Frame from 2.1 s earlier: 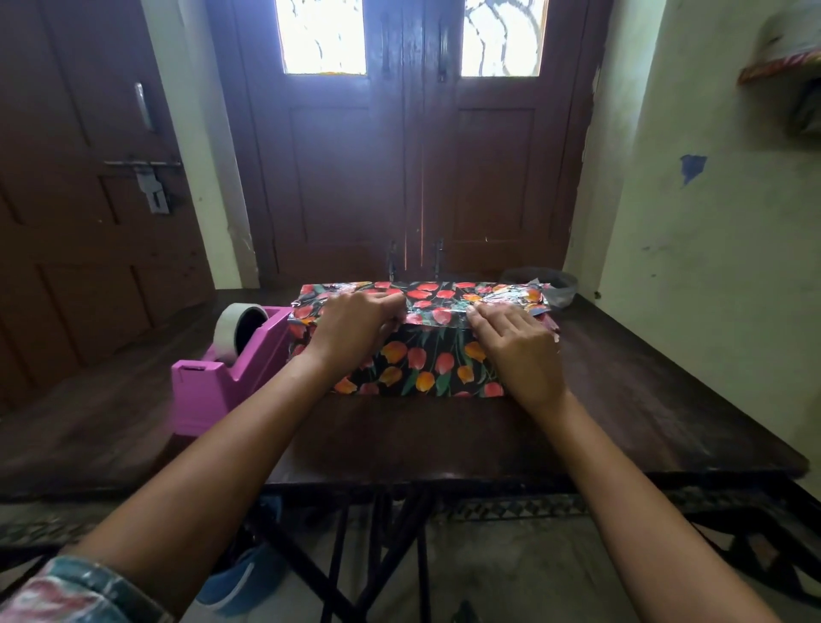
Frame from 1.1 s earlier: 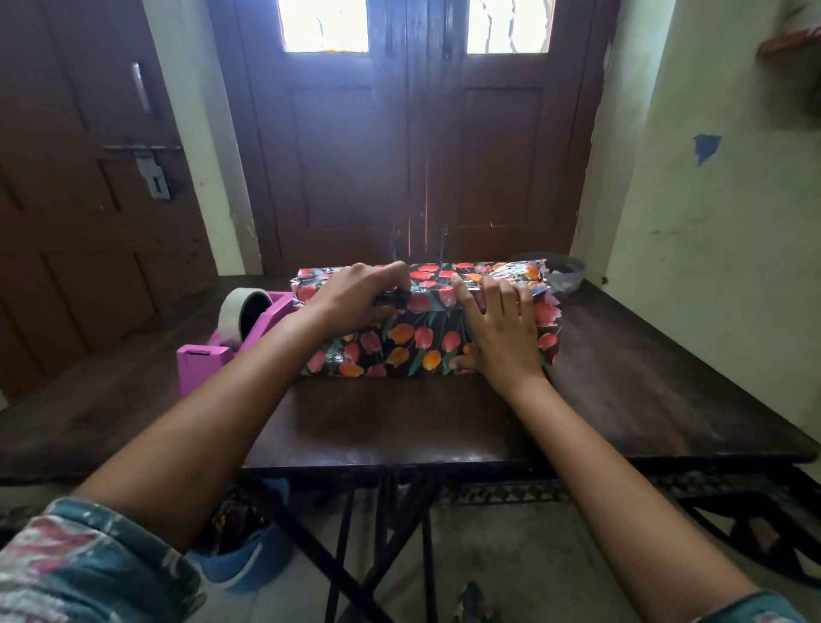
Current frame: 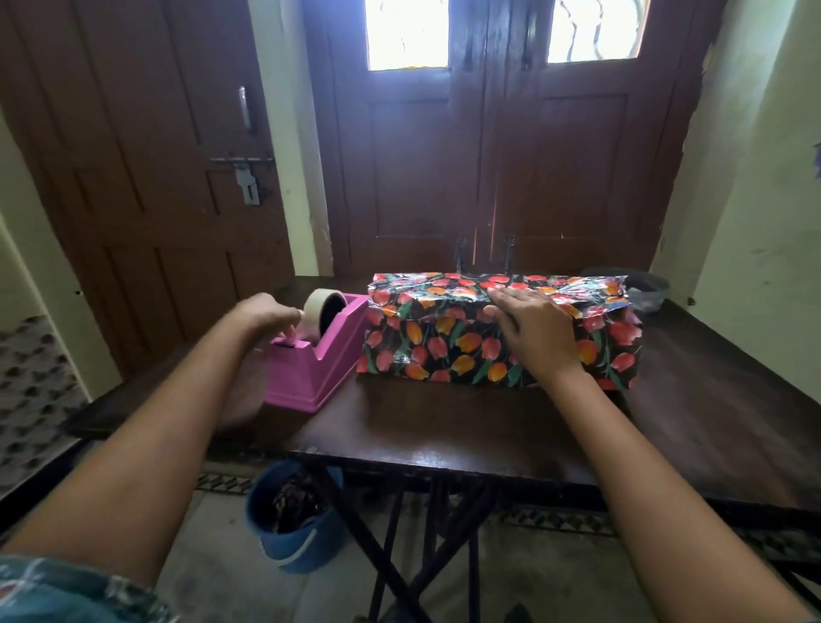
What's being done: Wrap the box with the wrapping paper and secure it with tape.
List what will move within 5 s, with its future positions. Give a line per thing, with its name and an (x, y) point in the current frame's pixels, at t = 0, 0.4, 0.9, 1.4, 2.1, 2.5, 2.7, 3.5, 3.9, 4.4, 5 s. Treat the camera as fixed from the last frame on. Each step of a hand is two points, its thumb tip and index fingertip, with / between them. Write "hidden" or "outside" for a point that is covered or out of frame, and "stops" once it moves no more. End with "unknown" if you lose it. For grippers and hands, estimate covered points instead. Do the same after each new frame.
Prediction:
pink tape dispenser: (318, 355) (316, 355) (308, 368) (307, 370) (309, 357) (313, 356) stops
strip of clear tape: hidden hidden hidden hidden (283, 320) (272, 354) (272, 357) (493, 303) (496, 300) (502, 302) hidden
left hand: (300, 320)/(294, 340) (298, 339)/(296, 340) (292, 301)/(292, 307) (292, 319)/(298, 332) (272, 314)/(274, 319) (271, 364)/(274, 367) (274, 359)/(272, 371) (493, 289)/(497, 321) (497, 282)/(500, 309) (502, 287)/(496, 311) (502, 300)/(475, 333)
right hand: (489, 306)/(492, 288) (494, 312)/(491, 288) (492, 312)/(493, 289) (491, 311)/(492, 289) (492, 312)/(494, 290) (492, 313)/(493, 289) (491, 311)/(491, 289) (492, 308)/(497, 258) (501, 331)/(503, 288) (509, 341)/(520, 272) (508, 343)/(522, 273)

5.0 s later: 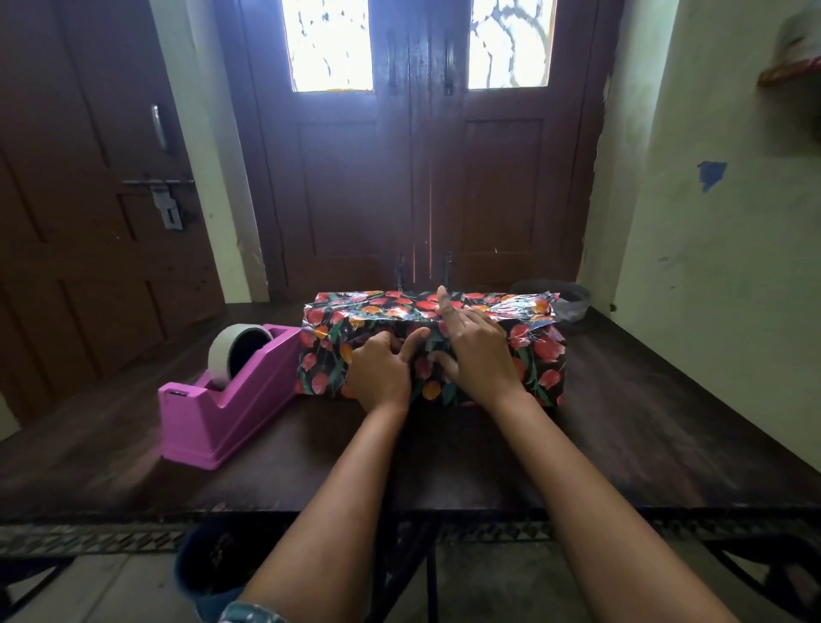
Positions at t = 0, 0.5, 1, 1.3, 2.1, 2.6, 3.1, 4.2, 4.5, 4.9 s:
strip of clear tape: hidden hidden hidden hidden hidden (197, 370) (177, 379) (247, 354) (363, 324) (373, 328)
left hand: (427, 322)/(402, 357) (422, 331)/(434, 304) (370, 328)/(377, 311) (371, 333)/(376, 311) (204, 359)/(197, 388) (194, 357)/(191, 385) (161, 383)/(157, 394) (243, 350)/(247, 370) (362, 311)/(362, 331) (369, 314)/(367, 341)
right hand: (437, 365)/(445, 293) (434, 353)/(445, 283) (423, 346)/(431, 310) (383, 326)/(387, 278) (386, 334)/(383, 310) (386, 334)/(382, 310) (386, 335)/(382, 311) (379, 334)/(377, 310) (383, 331)/(377, 303) (381, 330)/(389, 275)

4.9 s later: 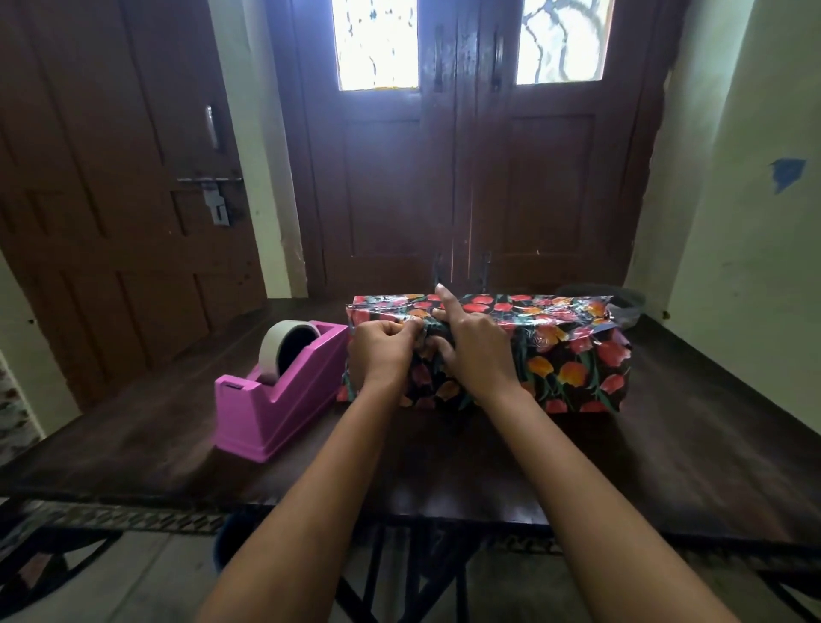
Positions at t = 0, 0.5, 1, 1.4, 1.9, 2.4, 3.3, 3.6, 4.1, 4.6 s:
box in tulip-print wrapping paper: (486, 353) (487, 352) (487, 352) (479, 352) (469, 352) (461, 350) (474, 352) stops
strip of clear tape: hidden hidden hidden hidden hidden hidden hidden (246, 347) (227, 391) (199, 423)
left hand: (418, 315)/(416, 342) (424, 331)/(395, 365) (416, 338)/(428, 318) (410, 348)/(409, 296) (417, 337)/(423, 313) (410, 332)/(416, 303) (255, 364)/(249, 374) (239, 345)/(241, 353) (229, 397)/(227, 407) (196, 415)/(192, 423)
right hand: (429, 331)/(439, 275) (434, 334)/(435, 284) (432, 338)/(435, 285) (437, 339)/(438, 280) (508, 341)/(511, 307) (519, 335)/(511, 309) stops

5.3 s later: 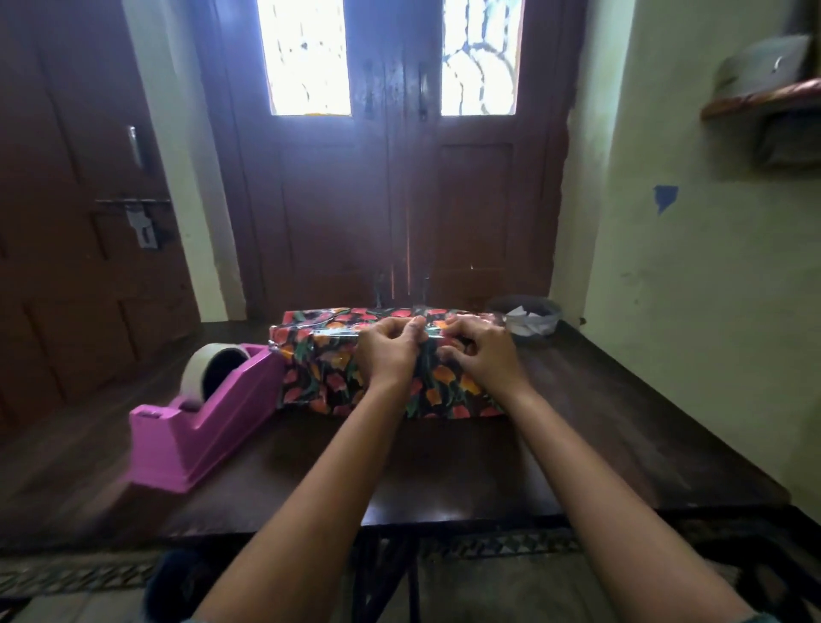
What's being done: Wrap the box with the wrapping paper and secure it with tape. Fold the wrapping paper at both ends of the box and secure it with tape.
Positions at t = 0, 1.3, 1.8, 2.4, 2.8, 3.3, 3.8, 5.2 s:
box in tulip-print wrapping paper: (391, 364) (395, 363) (395, 362) (398, 371) (394, 372) (395, 402) (373, 318) (379, 355)
strip of clear tape: (423, 326) (439, 336) hidden hidden hidden hidden hidden hidden
left hand: (423, 315)/(425, 327) (433, 344)/(434, 329) (381, 314)/(357, 300) (367, 321)/(344, 323) (373, 327)/(344, 320) (392, 338)/(371, 377) (352, 334)/(340, 288) (335, 293)/(356, 280)
right hand: (437, 352)/(443, 337) (441, 355)/(462, 297) (440, 360)/(441, 326) (412, 345)/(445, 327) (411, 346)/(447, 325) (437, 334)/(413, 358) (399, 291)/(429, 273) (433, 244)/(436, 247)

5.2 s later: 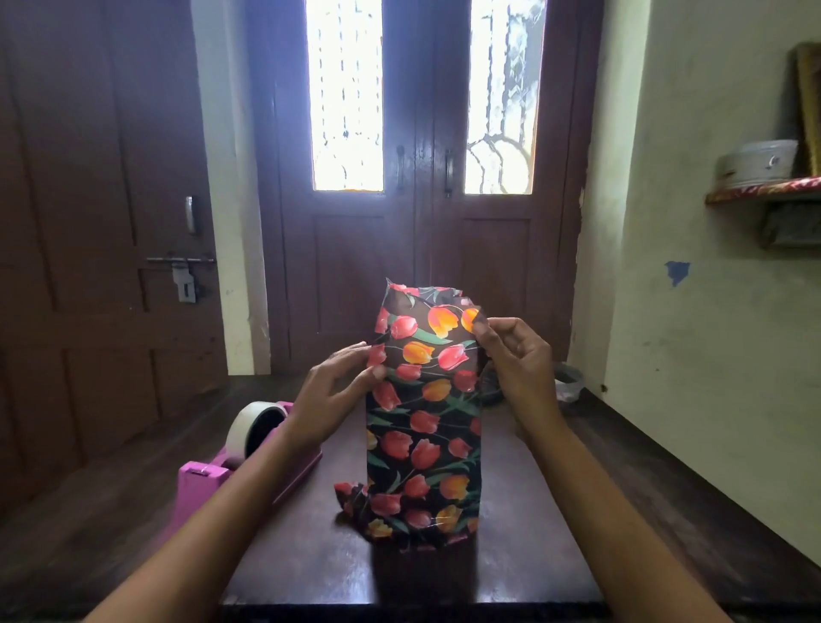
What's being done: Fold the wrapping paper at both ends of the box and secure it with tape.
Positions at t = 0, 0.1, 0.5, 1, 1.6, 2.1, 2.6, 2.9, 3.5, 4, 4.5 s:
strip of clear tape: hidden hidden hidden hidden hidden hidden hidden hidden hidden (224, 455) (186, 463)
left hand: (387, 363)/(404, 350) (392, 363)/(406, 348) (388, 360)/(405, 344) (408, 397)/(425, 351) (422, 372)/(433, 355) (416, 384)/(429, 352) (408, 385)/(422, 353) (353, 349)/(352, 351) (216, 448)/(206, 482) (212, 464)/(215, 464) (177, 460)/(175, 474)
right hand: (476, 321)/(478, 323) (472, 318)/(488, 307) (419, 314)/(430, 331) (425, 366)/(420, 332) (422, 403)/(419, 397) (411, 392)/(413, 302) (418, 407)/(421, 356) stops

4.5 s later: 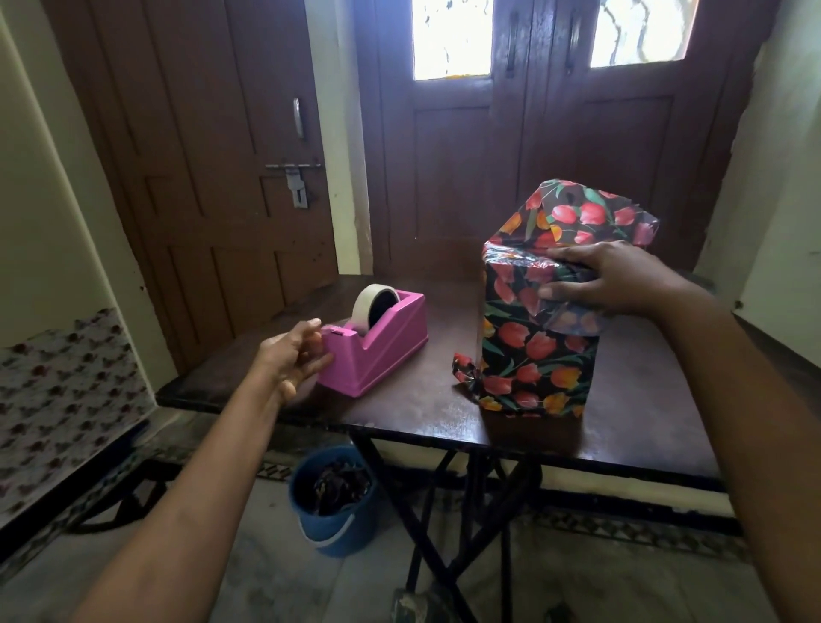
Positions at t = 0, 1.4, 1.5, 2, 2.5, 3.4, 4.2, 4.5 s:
strip of clear tape: (328, 325) (568, 212) (566, 229) (568, 222) hidden hidden hidden hidden
left hand: (321, 322)/(321, 331) (577, 209)/(554, 228) (573, 223)/(551, 238) (570, 220)/(556, 233) (561, 251)/(551, 252) (579, 262)/(507, 263) (508, 234)/(516, 232) (516, 249)/(530, 254)
right hand: (537, 288)/(542, 245) (542, 292)/(581, 205) (535, 294)/(577, 197) (535, 287)/(579, 192) (533, 289)/(590, 194) (536, 290)/(592, 201) (534, 287)/(574, 201) (537, 302)/(528, 232)

